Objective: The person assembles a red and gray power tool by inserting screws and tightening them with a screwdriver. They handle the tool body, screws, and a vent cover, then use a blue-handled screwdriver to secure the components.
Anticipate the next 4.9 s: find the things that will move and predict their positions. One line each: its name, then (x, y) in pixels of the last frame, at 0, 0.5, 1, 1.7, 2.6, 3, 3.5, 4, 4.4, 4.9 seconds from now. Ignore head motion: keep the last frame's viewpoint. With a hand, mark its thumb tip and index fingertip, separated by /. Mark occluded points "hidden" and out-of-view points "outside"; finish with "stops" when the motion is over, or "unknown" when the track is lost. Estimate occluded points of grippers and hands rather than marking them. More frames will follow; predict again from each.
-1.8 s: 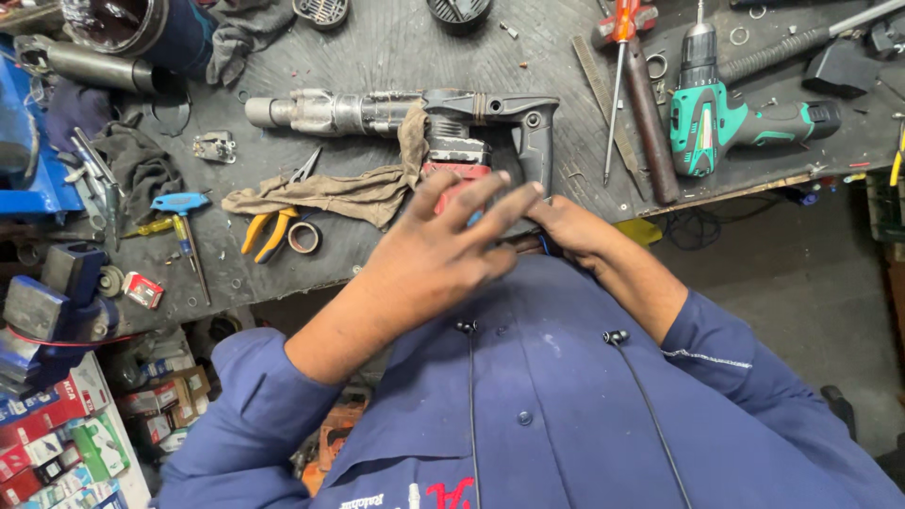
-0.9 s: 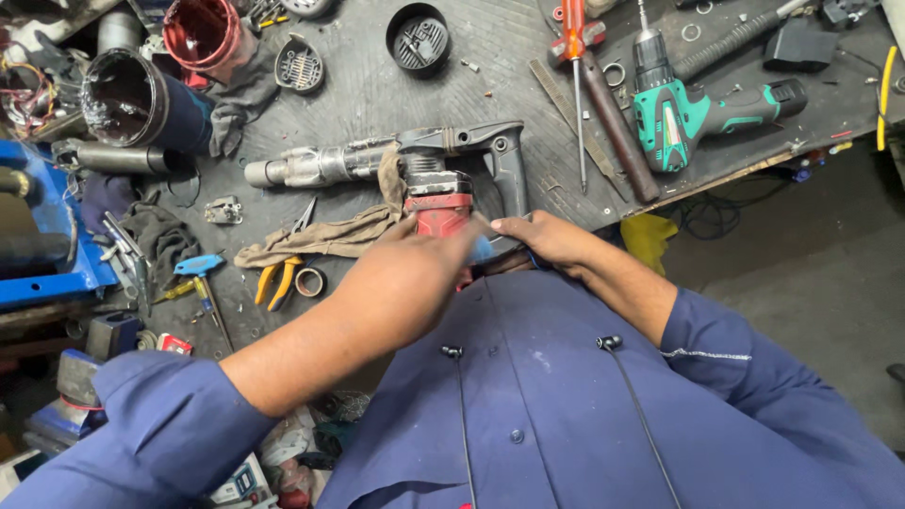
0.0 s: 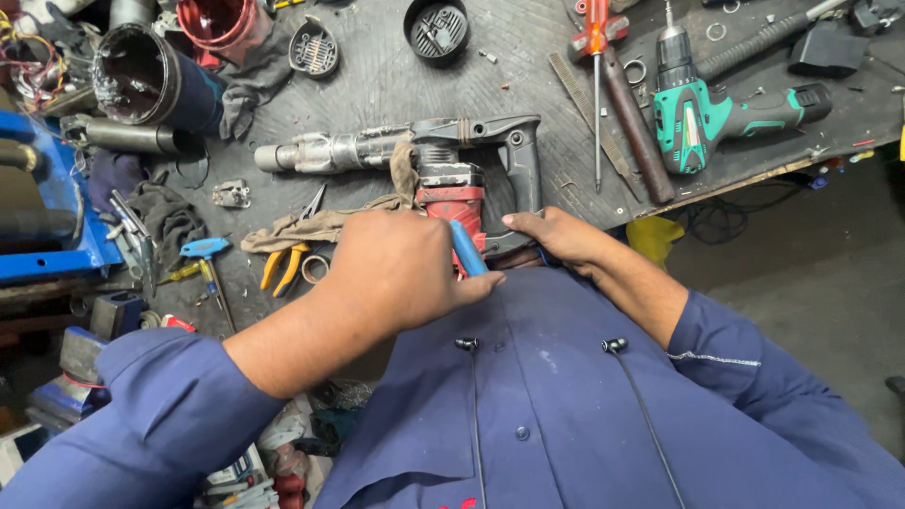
smaller blue T-handle hex key: (468, 249) (469, 260) (471, 269) (481, 246) (482, 229) (477, 246) (472, 267) (464, 261) (498, 281) (486, 268)
beige rag: (322, 226) (322, 226) (322, 226) (322, 226) (322, 226) (322, 226) (322, 226) (322, 226) (323, 230) (305, 235)
left hand: (483, 290)/(428, 266) (469, 314)/(445, 202) (466, 283)/(475, 243) (479, 290)/(455, 252) (477, 298)/(498, 265) (482, 276)/(493, 231) (473, 285)/(484, 266) (433, 227)/(445, 190) (386, 227)/(367, 181) (354, 235)/(349, 211)
right hand: (510, 219)/(504, 245) (510, 220)/(502, 243) (511, 220)/(504, 237) (510, 219)/(503, 242) (513, 217)/(505, 236) (513, 217)/(508, 240) (516, 216)/(513, 237) (508, 280)/(465, 242) (509, 304)/(469, 256) (478, 289)/(491, 236)

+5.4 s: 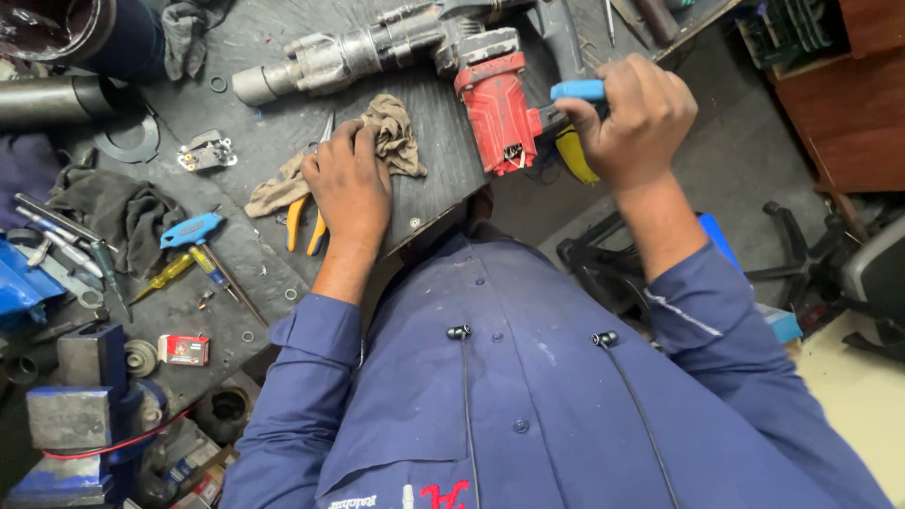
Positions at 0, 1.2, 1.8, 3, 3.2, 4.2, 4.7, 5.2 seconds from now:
red and gray power tool: (470, 35) (472, 38) (472, 41) (464, 50) (464, 50) (458, 60) (443, 63) (463, 39)
smaller blue T-handle hex key: (583, 92) (579, 68) hidden (636, 102) (671, 96) hidden hidden (342, 202)
beige rag: (368, 144) (361, 119) stops
left hand: (376, 161)/(372, 127) (357, 99)/(323, 19) (354, 95)/(323, 16) (306, 283)/(284, 266) (337, 264)/(319, 244) (420, 14)/outside outside (512, 14)/outside
right hand: (553, 103)/(603, 85) (554, 81)/(542, 78) (574, 43)/(580, 32) (626, 50)/(619, 69) (681, 36)/(653, 53) (535, 26)/(528, 42) (519, 29)/(504, 44) (544, 33)/(519, 26)

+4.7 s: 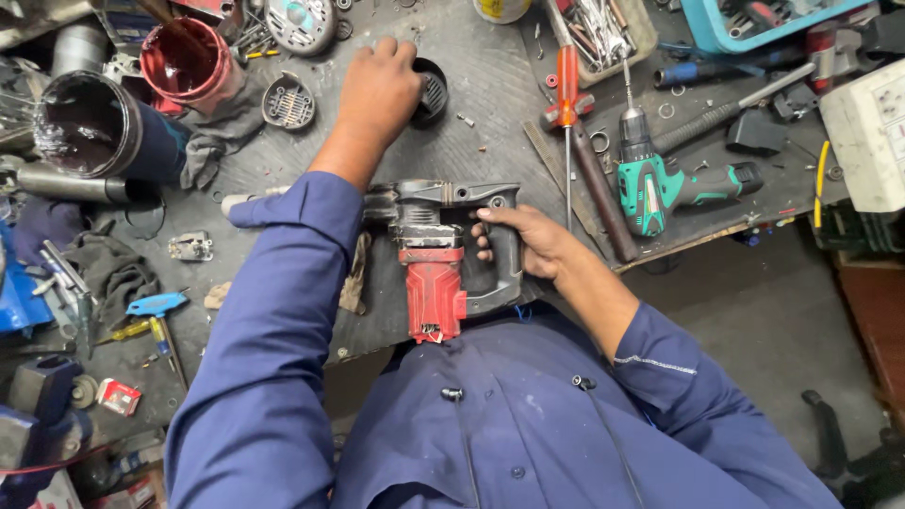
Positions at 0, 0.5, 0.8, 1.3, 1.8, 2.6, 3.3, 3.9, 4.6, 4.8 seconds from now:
red and gray power tool: (420, 218) (410, 229) (377, 251) (357, 294) (355, 313) (408, 250) (427, 248) (424, 232) (407, 234) (404, 238)
larger blue T-handle hex key: (156, 304) (156, 304) (156, 304) (156, 304) (156, 304) (156, 304) (156, 304) (164, 310) (88, 274) (162, 260)
dark screw: hidden (428, 264) (396, 289) (340, 314) (325, 344) (446, 236) hidden hidden hidden hidden
left hand: (417, 83)/(413, 85) (419, 250)/(409, 235) (392, 318)/(375, 303) (349, 335)/(327, 332) (338, 370)/(320, 360) (447, 239)/(436, 231) (446, 252)/(432, 242) (173, 317)/(151, 294) (106, 291)/(88, 270) (202, 257)/(153, 242)
right hand: (486, 214)/(476, 217) (466, 254)/(459, 233) (439, 294)/(432, 230) (436, 362)/(405, 290) (433, 381)/(391, 317) (480, 254)/(458, 249) (517, 236)/(475, 238) (508, 225)/(464, 231) (487, 235)/(458, 242) (473, 254)/(464, 249)

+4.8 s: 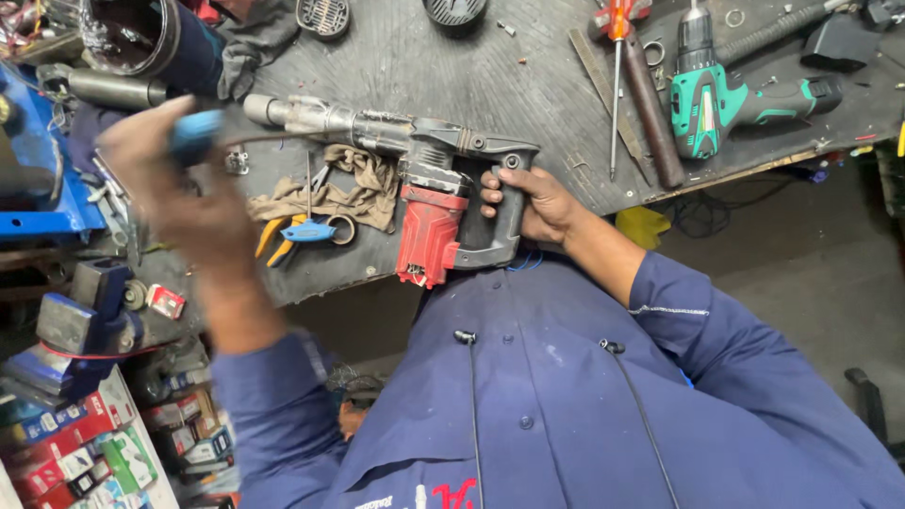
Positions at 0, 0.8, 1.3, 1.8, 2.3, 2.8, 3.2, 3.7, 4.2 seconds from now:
larger blue T-handle hex key: (197, 134) (436, 106) (455, 86) (456, 127) (471, 96) (456, 96) (443, 97) (467, 101) (447, 112)
left hand: (234, 138)/(187, 113) (441, 121)/(464, 101) (474, 113)/(457, 91) (466, 149)/(477, 124) (442, 116)/(446, 106) (461, 108)/(461, 102) (480, 137)/(474, 124) (481, 148)/(478, 91) (463, 147)/(476, 108)

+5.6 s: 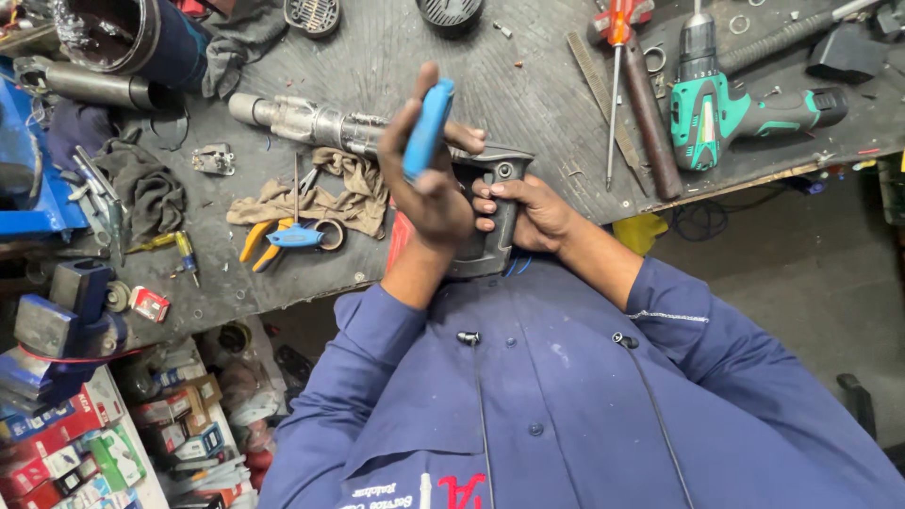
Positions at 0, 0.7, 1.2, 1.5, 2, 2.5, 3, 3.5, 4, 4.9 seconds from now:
red and gray power tool: (427, 164) (430, 165) (429, 163) (432, 167) (438, 176) (429, 174) (426, 163) (444, 163) (387, 185) (387, 185)
smaller blue T-handle hex key: (294, 236) (294, 236) (294, 236) (294, 236) (294, 236) (294, 236) (294, 236) (274, 232) (173, 247) (181, 243)
larger blue T-handle hex key: (428, 129) (443, 137) (435, 112) (436, 116) (456, 109) (430, 110) (121, 24) (177, 148) (200, 199) (213, 210)
beige rag: (332, 195) (332, 195) (332, 195) (332, 195) (332, 195) (332, 195) (332, 195) (325, 191) (215, 171) (214, 168)
yellow-handled pliers: (273, 230) (273, 230) (273, 230) (273, 230) (273, 230) (273, 230) (273, 230) (272, 240) (252, 239) (214, 236)
short metal sleeve ring: (328, 235) (328, 235) (328, 235) (328, 235) (328, 235) (328, 235) (328, 235) (292, 234) (254, 233) (246, 235)
left hand: (424, 183)/(417, 103) (382, 94)/(438, 78) (482, 102)/(443, 84) (471, 129)/(446, 95) (478, 148)/(480, 87) (418, 155)/(464, 114) (207, 66)/outside (342, 221)/(351, 204) (235, 207)/(223, 190) (397, 176)/(384, 156)
right hand: (495, 187)/(479, 173) (494, 185)/(475, 169) (490, 179)/(486, 183) (483, 180)/(485, 178) (492, 177)/(497, 184) (473, 175)/(473, 179) (487, 171)/(491, 180) (493, 165)/(502, 169) (457, 226)/(453, 197) (488, 225)/(472, 202)

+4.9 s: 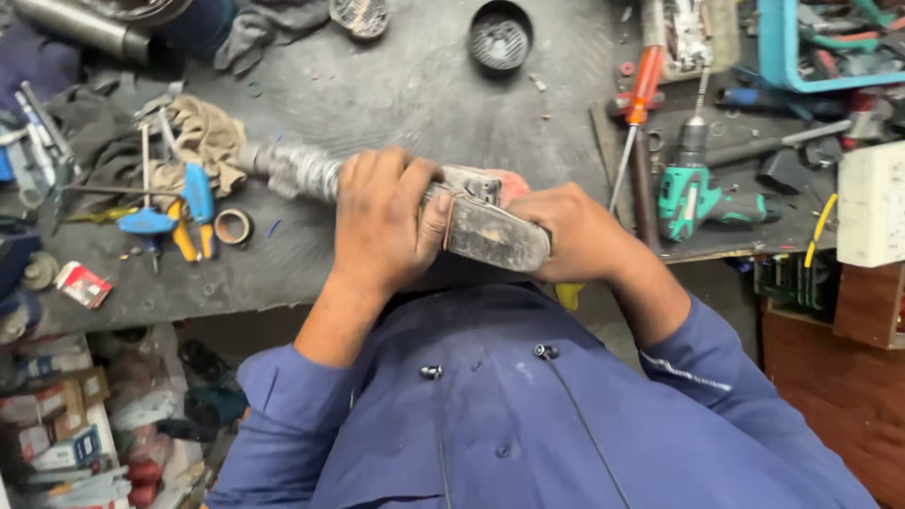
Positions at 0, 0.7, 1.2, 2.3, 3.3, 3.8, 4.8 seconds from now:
red and gray power tool: (431, 205) (458, 224) (446, 235) (445, 316) (467, 172) (473, 165) (472, 184)
left hand: (455, 201)/(436, 177) (513, 270)/(505, 185) (417, 257)/(405, 191) (342, 256)/(339, 226) (360, 216)/(323, 150) (367, 201)/(337, 130) (376, 199)/(371, 143)
right hand: (517, 259)/(510, 236) (526, 277)/(530, 248) (527, 271)/(540, 251) (504, 364)/(506, 354) (547, 175)/(591, 141) (532, 170)/(580, 149) (597, 202)/(597, 188)

